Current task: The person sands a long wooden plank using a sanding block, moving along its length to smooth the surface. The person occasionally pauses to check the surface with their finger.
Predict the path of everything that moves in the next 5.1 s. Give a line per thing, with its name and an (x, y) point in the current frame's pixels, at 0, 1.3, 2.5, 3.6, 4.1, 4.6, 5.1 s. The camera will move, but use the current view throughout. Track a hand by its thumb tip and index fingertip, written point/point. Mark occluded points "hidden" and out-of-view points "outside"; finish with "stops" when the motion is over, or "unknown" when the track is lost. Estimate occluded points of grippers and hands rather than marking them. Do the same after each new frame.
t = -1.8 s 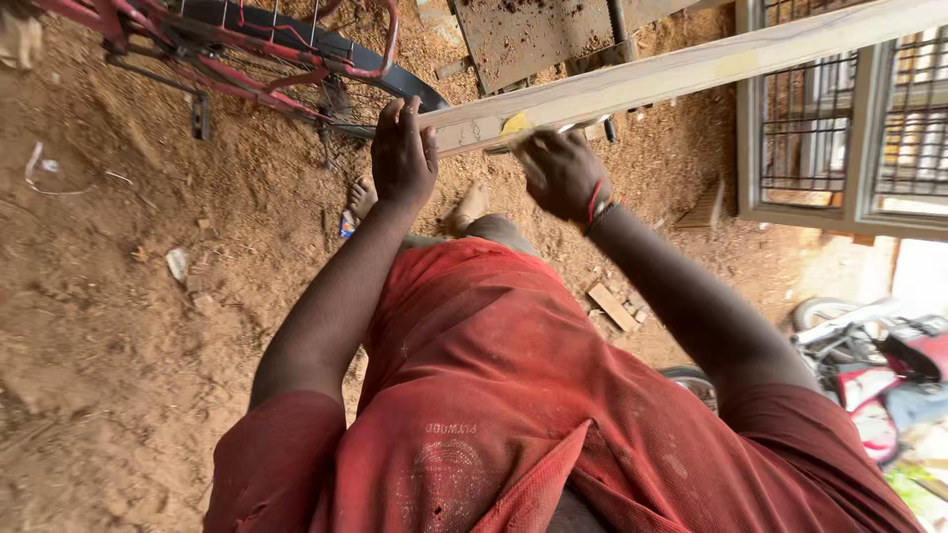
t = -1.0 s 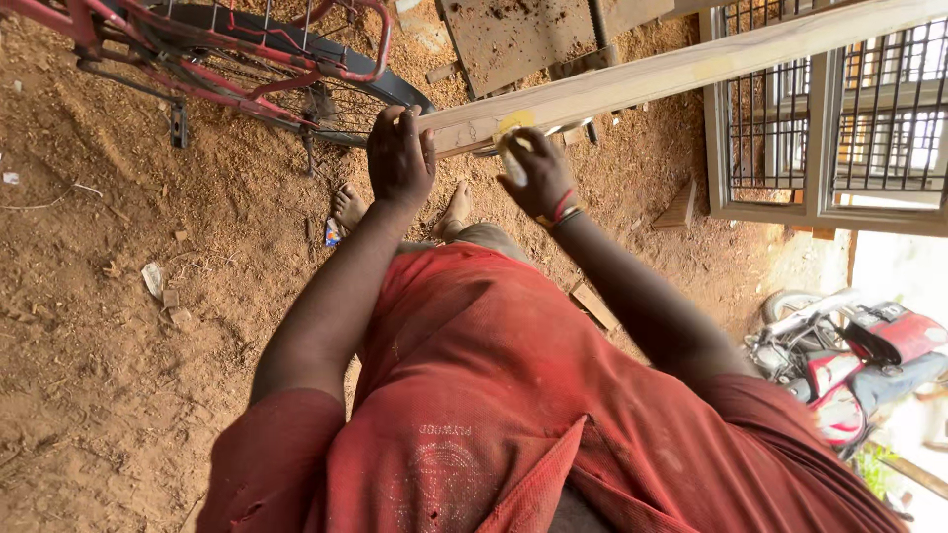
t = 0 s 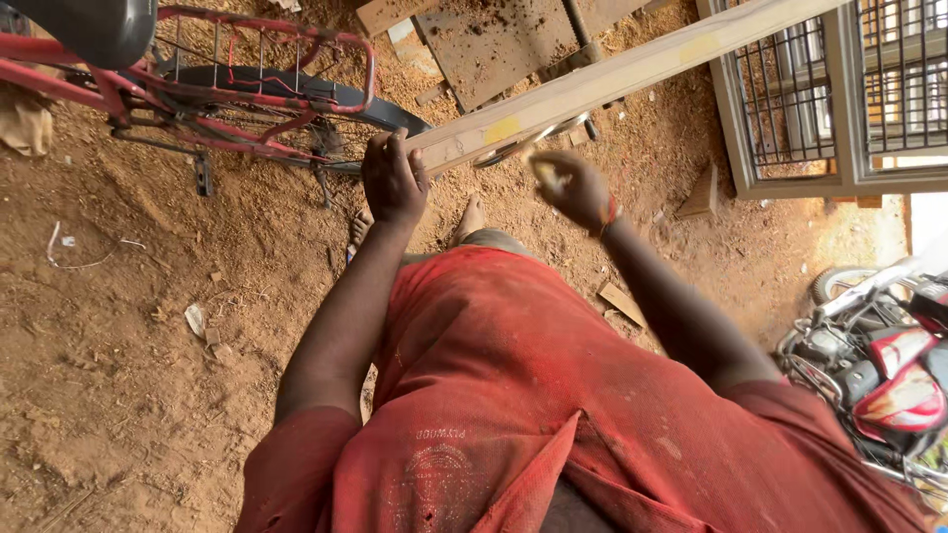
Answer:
blue putty scraper with yellow filler on its edge: (545, 173) (489, 138) (525, 154) (502, 144) (450, 168) (432, 162) (428, 174)
left hand: (416, 149)/(402, 131) (411, 158)/(390, 131) (409, 155)/(390, 128) (408, 160)/(387, 132) (393, 159)/(390, 130) (395, 161)/(398, 138) (398, 179)/(379, 132)
right hand: (533, 180)/(530, 158) (499, 145)/(495, 147) (534, 165)/(517, 153) (514, 146)/(501, 146) (438, 194)/(439, 147) (433, 182)/(433, 158) (425, 188)/(422, 163)

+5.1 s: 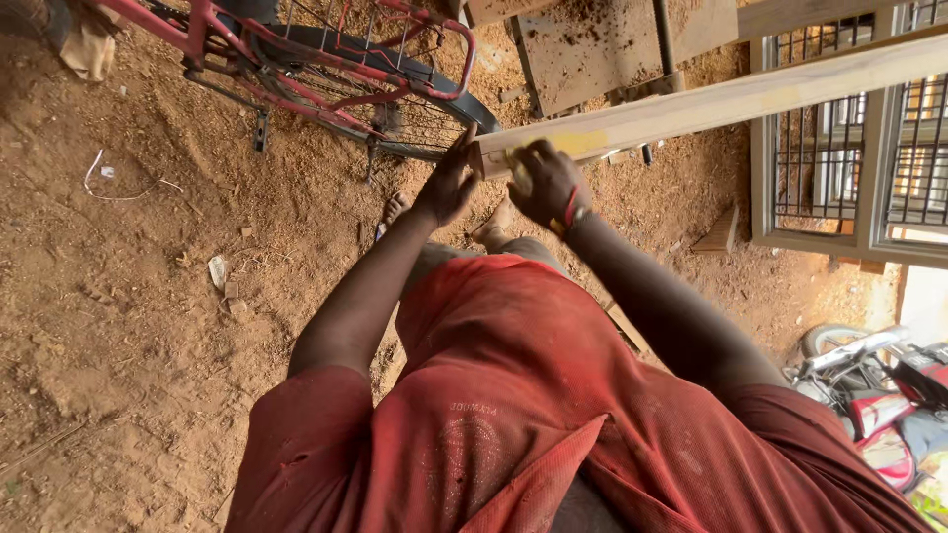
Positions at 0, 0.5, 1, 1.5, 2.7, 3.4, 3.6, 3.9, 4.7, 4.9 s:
blue putty scraper with yellow filler on its edge: (518, 172) (505, 187) (535, 166) (565, 191) (576, 154) (493, 192) (494, 172) (512, 173) (522, 168) (538, 171)
left hand: (483, 171)/(475, 122) (478, 186)/(462, 134) (420, 215)/(402, 194) (380, 249)/(348, 233) (416, 218)/(392, 171) (386, 183)/(370, 135) (394, 180)/(380, 138) (390, 193)/(381, 159) (400, 185)/(397, 153) (382, 197)/(377, 174)
right hand: (513, 185)/(515, 161) (513, 207)/(497, 184) (551, 175)/(534, 168) (574, 204)/(559, 179) (580, 153)/(568, 155) (487, 208)/(495, 171) (499, 193)/(490, 163) (525, 186)/(512, 178) (526, 173)/(517, 171) (548, 184)/(533, 174)

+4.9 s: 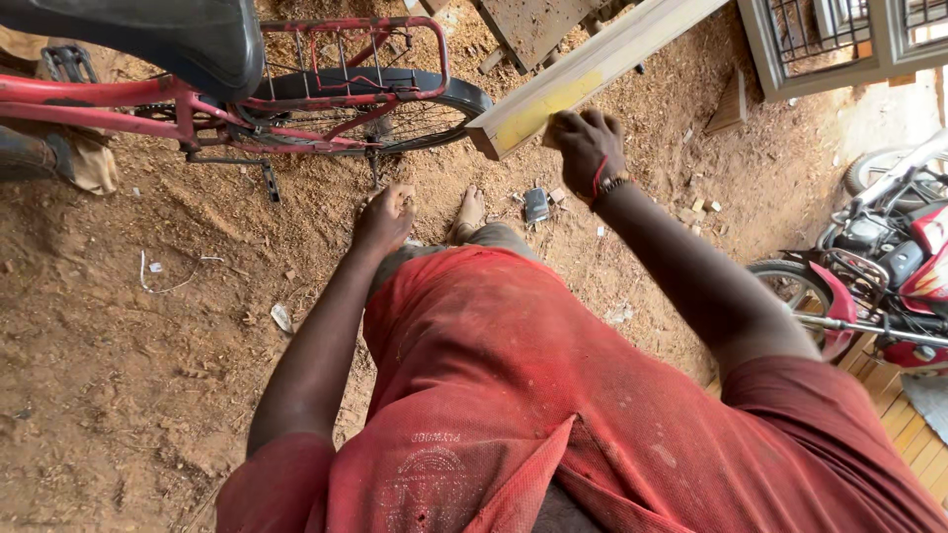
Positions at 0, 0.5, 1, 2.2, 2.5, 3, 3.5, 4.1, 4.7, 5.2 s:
blue putty scraper with yellow filler on its edge: (551, 136) (517, 190) (511, 135) (631, 141) (632, 135) (629, 127) (527, 162) (515, 162) (501, 144) (557, 112)
left hand: (414, 210)/(401, 189) (397, 203)/(384, 180) (411, 206)/(408, 185) (483, 159)/(490, 147) (535, 127)/(544, 111) (421, 221)/(415, 206) (351, 245)/(347, 235) (385, 209)/(383, 195) (427, 189)/(425, 172) (450, 198)/(448, 179)
right hand: (565, 145)/(547, 140) (507, 207)/(512, 167) (531, 146)/(521, 142) (624, 157)/(621, 130) (640, 138)/(630, 114) (643, 131)/(627, 108) (521, 183)/(520, 143) (516, 175)/(507, 146) (524, 163)/(504, 149) (565, 120)/(558, 115)

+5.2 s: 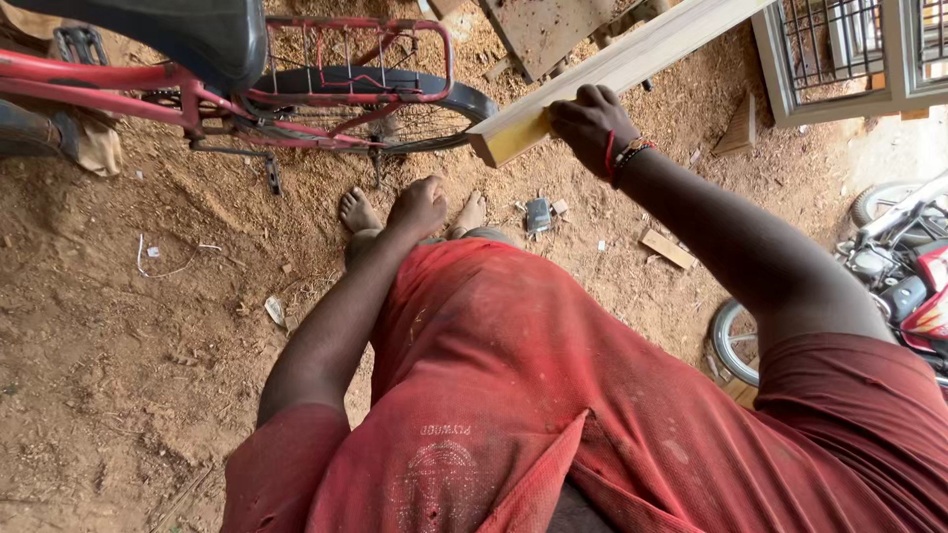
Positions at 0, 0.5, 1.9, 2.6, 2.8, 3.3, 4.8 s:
blue putty scraper with yellow filler on its edge: (550, 121) (676, 80) (598, 141) (616, 118) (618, 114) (592, 154) (526, 173)
left hand: (442, 201)/(441, 182) (438, 212)/(431, 193) (446, 198)/(449, 182) (476, 201)/(472, 184) (483, 202)/(479, 186) (551, 187)/(540, 179) (537, 182)/(514, 199)
right hand: (557, 130)/(551, 125) (678, 88)/(666, 73) (586, 151)/(602, 121) (605, 133)/(624, 105) (606, 135)/(621, 106) (611, 150)/(595, 135) (619, 136)/(631, 96)

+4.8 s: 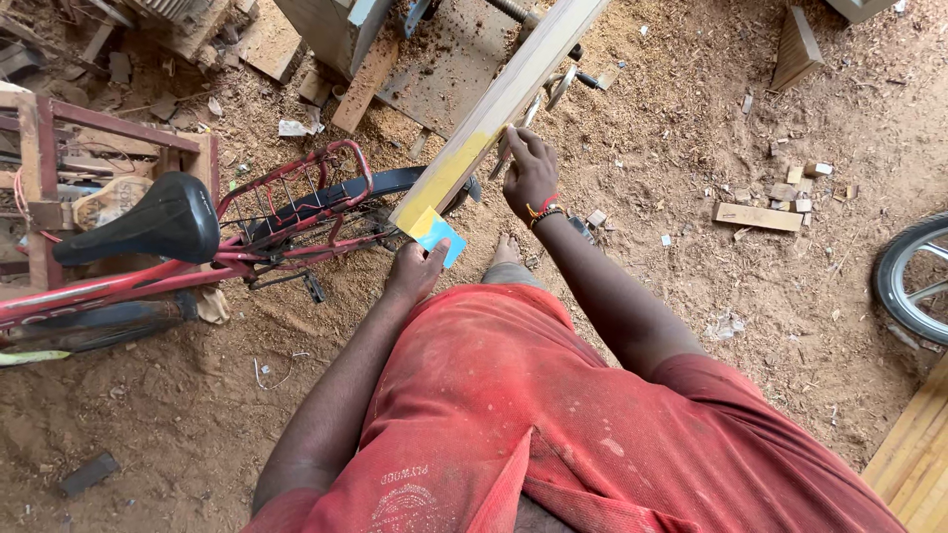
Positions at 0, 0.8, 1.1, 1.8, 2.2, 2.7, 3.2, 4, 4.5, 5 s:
blue putty scraper with yellow filler on its edge: (437, 237) (431, 239) (432, 239) (428, 239) (433, 235) (430, 239) (431, 240) (448, 256) (448, 251) (447, 248)
left hand: (447, 242)/(438, 262) (440, 243)/(433, 265) (443, 243)/(437, 259) (439, 244)/(434, 261) (443, 242)/(437, 259) (439, 244)/(433, 262) (441, 244)/(430, 263) (455, 266)/(437, 264) stops

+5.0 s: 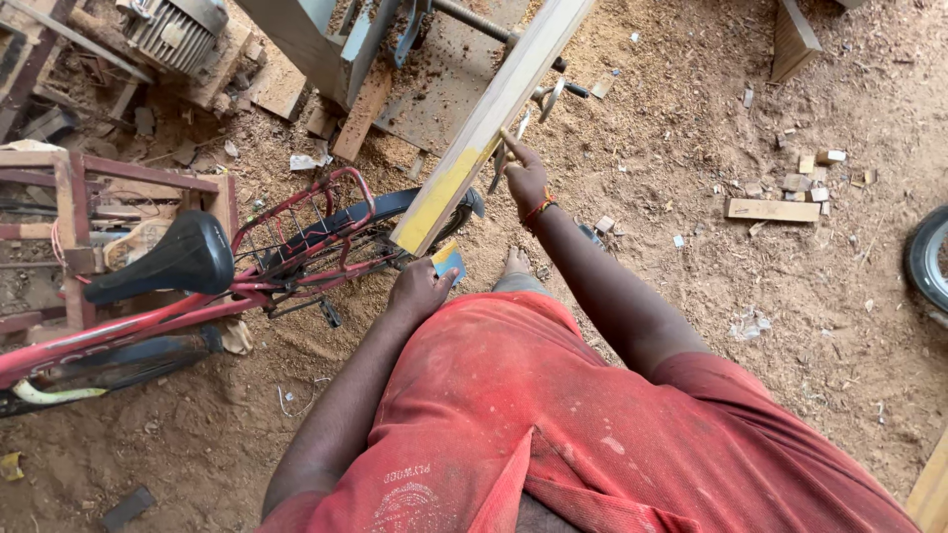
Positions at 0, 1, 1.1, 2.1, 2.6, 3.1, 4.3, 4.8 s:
blue putty scraper with yellow filler on its edge: (447, 264) (435, 268) (434, 269) (427, 276) (433, 267) (454, 236) (425, 249) (453, 240)
left hand: (456, 274)/(433, 279) (444, 278)/(428, 281) (443, 279)/(427, 281) (436, 284)/(427, 291) (442, 273)/(436, 278) (462, 241)/(464, 253) (433, 249)/(433, 264) (459, 240)/(465, 250)
right hand: (508, 168)/(500, 128) (490, 193)/(491, 148) (489, 206)/(480, 159) (504, 205)/(468, 176) (469, 217)/(469, 210) (496, 183)/(491, 153) (476, 215)/(465, 179) (462, 249)/(454, 256)

